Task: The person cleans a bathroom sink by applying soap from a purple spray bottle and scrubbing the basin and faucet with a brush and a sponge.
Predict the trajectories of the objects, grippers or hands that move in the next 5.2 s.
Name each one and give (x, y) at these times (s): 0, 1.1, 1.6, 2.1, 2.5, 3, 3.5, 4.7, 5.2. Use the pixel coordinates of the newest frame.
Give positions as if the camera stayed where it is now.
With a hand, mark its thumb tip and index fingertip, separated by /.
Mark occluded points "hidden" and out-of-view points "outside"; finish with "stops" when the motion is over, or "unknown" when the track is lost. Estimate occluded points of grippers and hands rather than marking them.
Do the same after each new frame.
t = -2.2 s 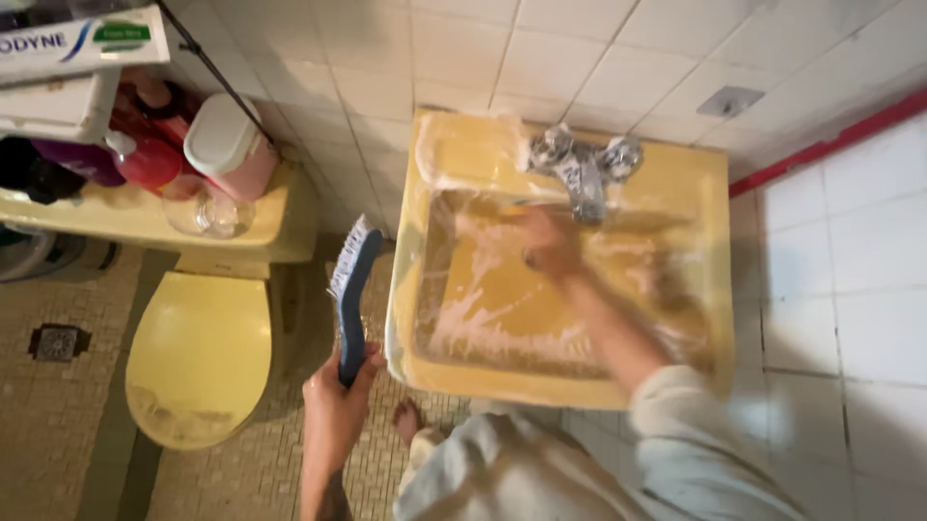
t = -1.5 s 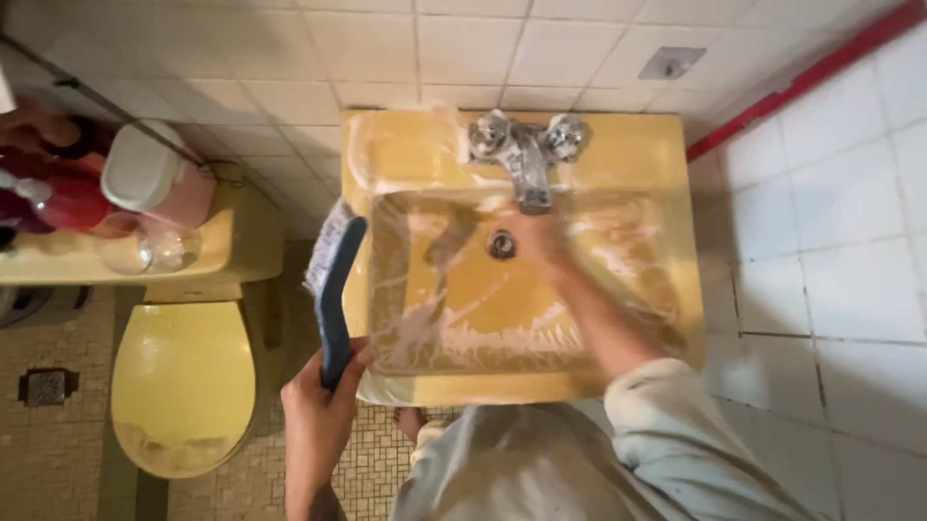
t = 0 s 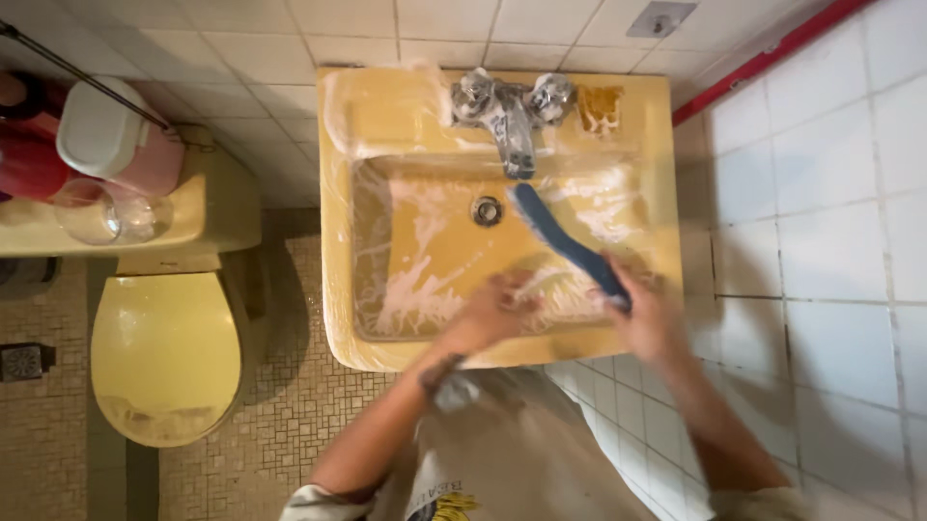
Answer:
blue scrub brush: (571, 247) (516, 228) (531, 246) (507, 258) (516, 268) (521, 252) (557, 230) (575, 207) (506, 241)
left hand: (535, 294)/(526, 270) (335, 270)/(328, 260) (349, 286)/(341, 274) (360, 286)/(350, 272) (347, 294)/(338, 281) (340, 294)/(332, 277) (320, 306)/(308, 291) (309, 321)/(294, 304) (333, 304)/(322, 286)
right hand: (593, 302)/(607, 256) (531, 252)/(528, 226) (533, 259)/(527, 232) (511, 273)/(509, 251) (520, 277)/(515, 254) (518, 264)/(518, 253) (557, 242)/(576, 230) (578, 218)/(592, 210) (530, 280)/(520, 234)

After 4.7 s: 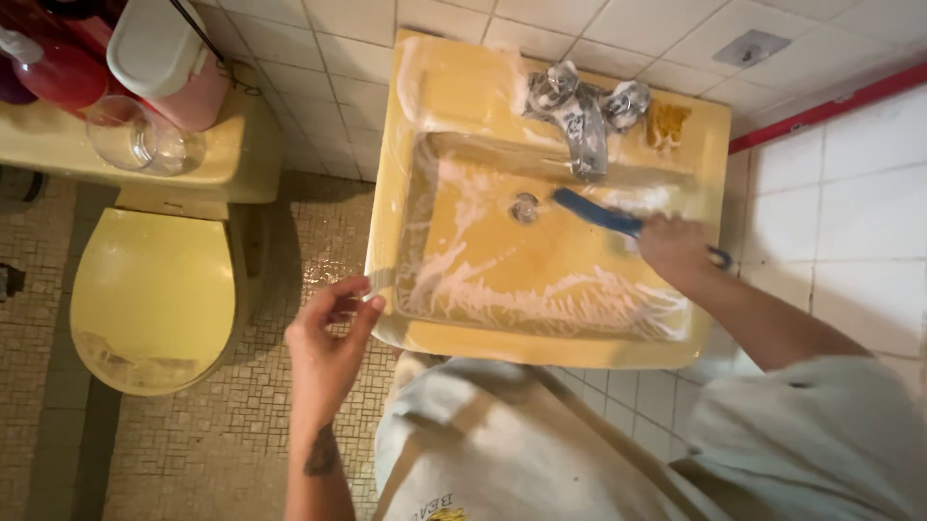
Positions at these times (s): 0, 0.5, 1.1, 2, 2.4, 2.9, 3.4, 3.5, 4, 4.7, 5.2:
blue scrub brush: (629, 224) (559, 246) (548, 247) (550, 250) (565, 270) (556, 254) (561, 262) (555, 256) (588, 258) (566, 264) (572, 275)
left hand: (379, 299)/(364, 278) (408, 286)/(396, 264) (390, 285)/(379, 265) (439, 284)/(430, 261) (448, 292)/(438, 268) (467, 300)/(456, 278) (474, 307)/(464, 283) (476, 308)/(465, 284) (457, 309)/(445, 285) (456, 303)/(446, 280) (452, 302)/(438, 279)
right hand: (631, 235)/(644, 230) (578, 289)/(574, 242) (552, 285)/(558, 252) (564, 289)/(566, 261) (574, 301)/(576, 270) (572, 294)/(573, 265) (573, 292)/(573, 262) (574, 292)/(574, 260) (596, 295)/(599, 260) (596, 305)/(593, 273) (597, 304)/(598, 295)

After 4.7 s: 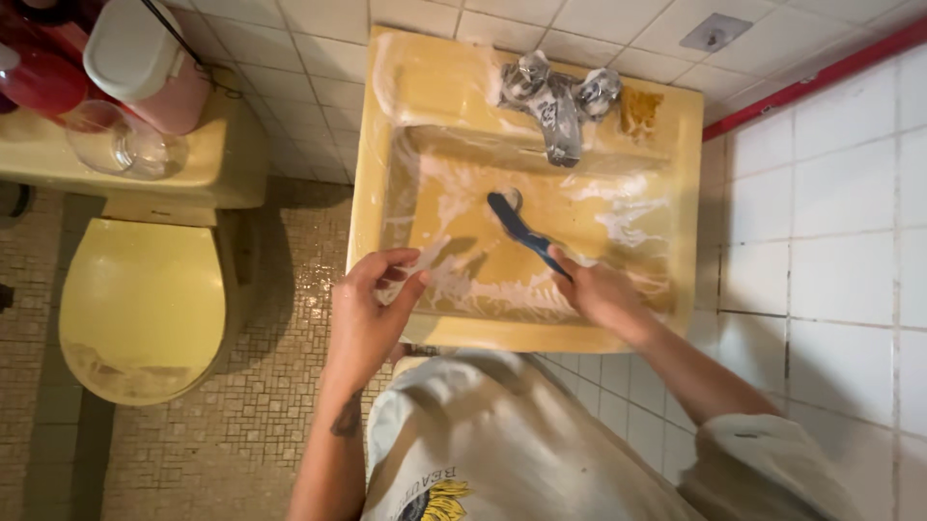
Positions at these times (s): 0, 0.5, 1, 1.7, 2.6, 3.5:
blue scrub brush: (539, 246) (544, 255) (551, 251) (568, 239) (542, 258) (559, 243)
left hand: (421, 277)/(410, 256) (416, 277)/(403, 256) (417, 282)/(404, 262) (416, 286)/(404, 265) (405, 288)/(393, 267) (413, 286)/(403, 264)
right hand: (570, 283)/(566, 253) (570, 281)/(571, 273) (567, 283)/(567, 256) (584, 273)/(580, 248) (565, 286)/(561, 253) (573, 279)/(573, 247)

